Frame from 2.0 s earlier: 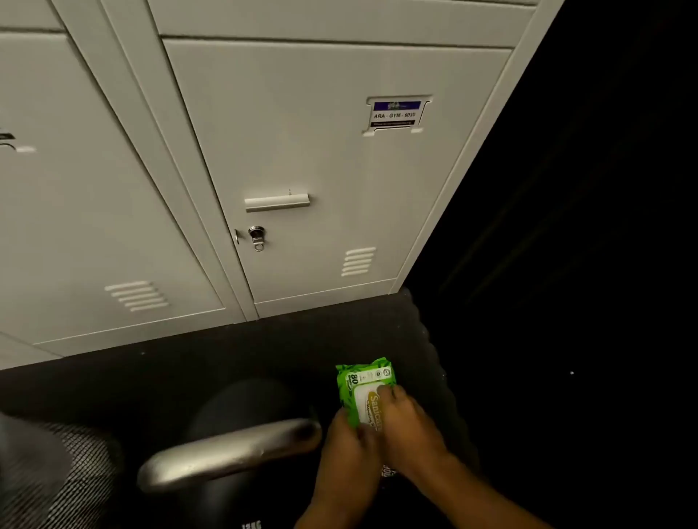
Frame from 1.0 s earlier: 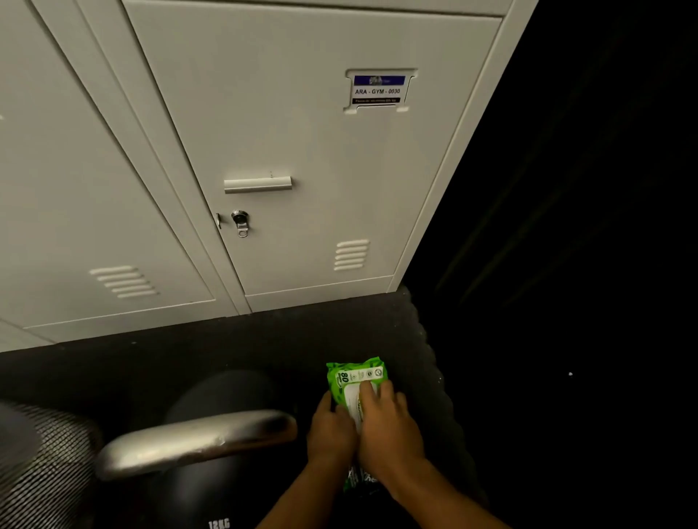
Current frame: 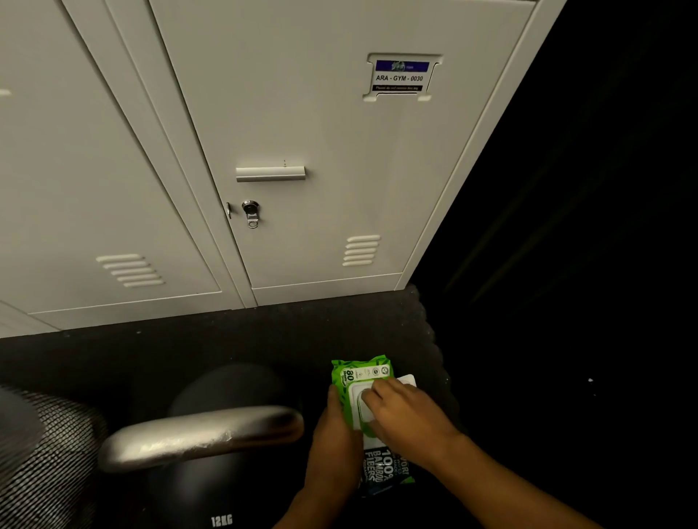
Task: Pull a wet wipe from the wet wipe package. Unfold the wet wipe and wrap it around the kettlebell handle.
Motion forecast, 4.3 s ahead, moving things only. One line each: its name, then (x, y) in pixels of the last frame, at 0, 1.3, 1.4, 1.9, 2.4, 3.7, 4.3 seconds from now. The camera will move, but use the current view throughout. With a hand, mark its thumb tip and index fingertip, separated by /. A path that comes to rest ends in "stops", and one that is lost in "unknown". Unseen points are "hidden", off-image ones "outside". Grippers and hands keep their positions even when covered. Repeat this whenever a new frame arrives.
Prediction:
left hand: (355, 410)/(355, 381) (363, 403)/(338, 373) (368, 405)/(338, 374) (373, 402)/(340, 374) (362, 412)/(333, 377) unknown
right hand: (378, 439)/(372, 413) (376, 403)/(368, 392) (382, 437)/(378, 420) (394, 446)/(387, 427) (376, 370)/(368, 361) unknown

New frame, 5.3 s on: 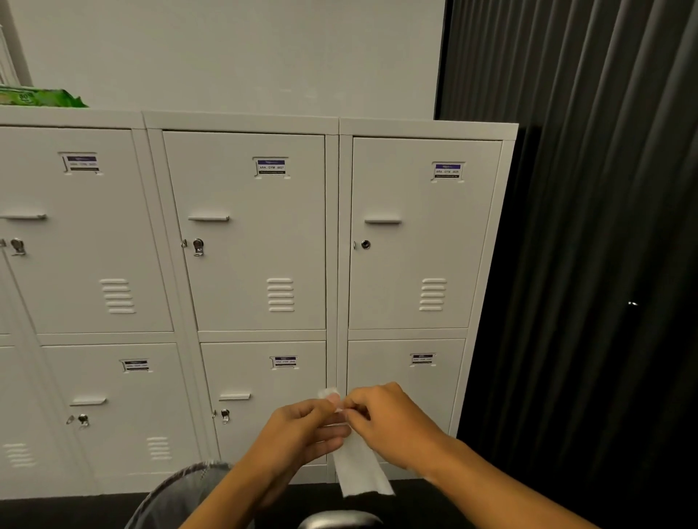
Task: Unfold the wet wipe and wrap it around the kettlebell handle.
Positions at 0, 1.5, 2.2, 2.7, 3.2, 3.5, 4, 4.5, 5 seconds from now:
white wet wipe: (356, 453) (336, 443) (350, 427) (352, 428) (339, 445) (334, 434) (338, 433) (329, 436) (335, 460)
left hand: (337, 398)/(348, 412) (329, 416)/(327, 420) (354, 431)/(322, 394) (320, 413)/(313, 424) (293, 412)/(307, 414) (285, 414)/(302, 412) (275, 412)/(290, 419) (290, 432)/(303, 437) (306, 447)/(302, 451)
right hand: (340, 408)/(335, 411) (343, 410)/(352, 398) (340, 403)/(343, 387) (362, 394)/(363, 392) (365, 414)/(373, 410) (356, 425)/(358, 404) (378, 399)/(386, 397) (364, 386)/(369, 391) (362, 403)/(370, 404)

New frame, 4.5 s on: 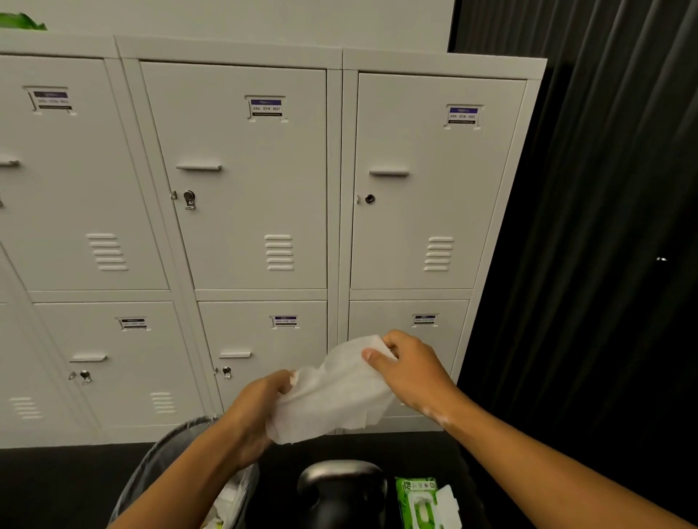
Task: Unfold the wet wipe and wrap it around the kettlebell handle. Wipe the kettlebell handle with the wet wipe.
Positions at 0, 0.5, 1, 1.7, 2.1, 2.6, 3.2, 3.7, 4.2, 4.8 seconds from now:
white wet wipe: (332, 393) (338, 416) (328, 414) (332, 434) (331, 475) (353, 470) (335, 471) (354, 474) (327, 474) (337, 474)
left hand: (292, 389)/(305, 394) (308, 403)/(304, 408) (284, 385)/(277, 391) (319, 383)/(318, 388) (308, 456)/(291, 445) (350, 465)/(347, 456) (338, 481)/(327, 468) (351, 482)/(347, 463) (331, 489)/(322, 477) (331, 485)/(327, 467)
right hand: (368, 344)/(373, 350) (365, 361)/(373, 363) (356, 379)/(362, 381) (366, 498)/(367, 448) (365, 485)/(365, 462) (366, 487)/(367, 469) stops

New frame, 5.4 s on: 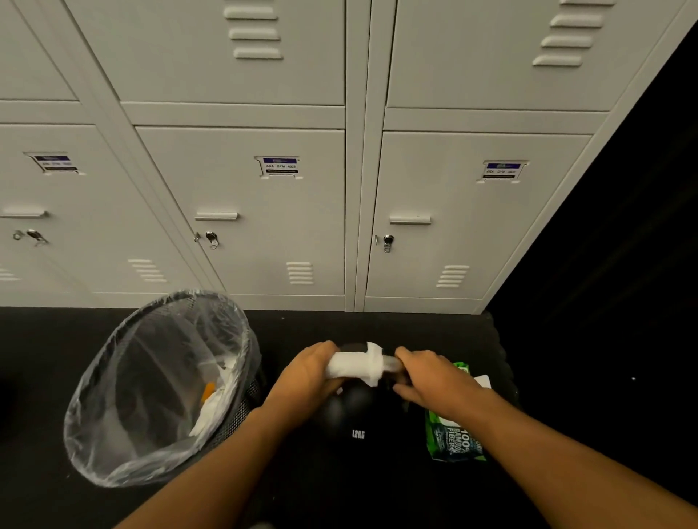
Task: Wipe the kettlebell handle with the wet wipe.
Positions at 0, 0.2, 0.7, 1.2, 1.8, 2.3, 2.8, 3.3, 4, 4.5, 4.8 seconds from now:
white wet wipe: (357, 365) (366, 365) (350, 366) (371, 368) (358, 366) (367, 367) (366, 370) (379, 373) (365, 366) (357, 366) (355, 364)
left hand: (350, 378)/(344, 360) (362, 380)/(357, 352) (349, 380)/(342, 363) (366, 379)/(364, 355) (355, 380)/(351, 358) (359, 379)/(355, 353) (363, 383)/(360, 351) (378, 388)/(374, 349) (362, 385)/(366, 360) (364, 381)/(357, 362) (361, 381)/(355, 369)
right hand: (393, 386)/(392, 364) (391, 385)/(387, 360) (393, 389)/(391, 367) (405, 394)/(402, 374) (391, 387)/(399, 367) (391, 385)/(400, 368) (369, 431)/(374, 400) (362, 488)/(352, 414) (357, 455)/(350, 403) (365, 429)/(355, 401) (359, 454)/(350, 400)

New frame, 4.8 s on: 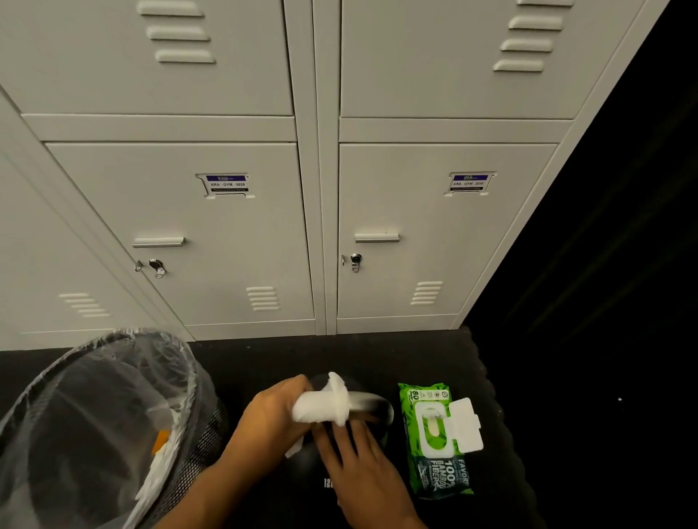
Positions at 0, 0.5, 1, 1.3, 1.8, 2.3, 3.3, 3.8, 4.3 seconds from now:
white wet wipe: (323, 404) (350, 408) (338, 403) (325, 404) (347, 403) (347, 414) (301, 406) (355, 413) (366, 409)
left hand: (330, 424)/(322, 410) (341, 419)/(342, 388) (329, 418)/(325, 389) (324, 419)/(318, 396) (350, 417)/(354, 375) (386, 423)/(360, 416) (313, 414)/(307, 413) (359, 421)/(364, 379) (363, 449)/(380, 382)
right hand: (334, 506)/(321, 441) outside/(328, 463) outside/(328, 452) (351, 522)/(330, 445) (333, 496)/(316, 450) (328, 491)/(317, 449) (329, 473)/(317, 444) (319, 500)/(311, 458) (313, 505)/(313, 462)

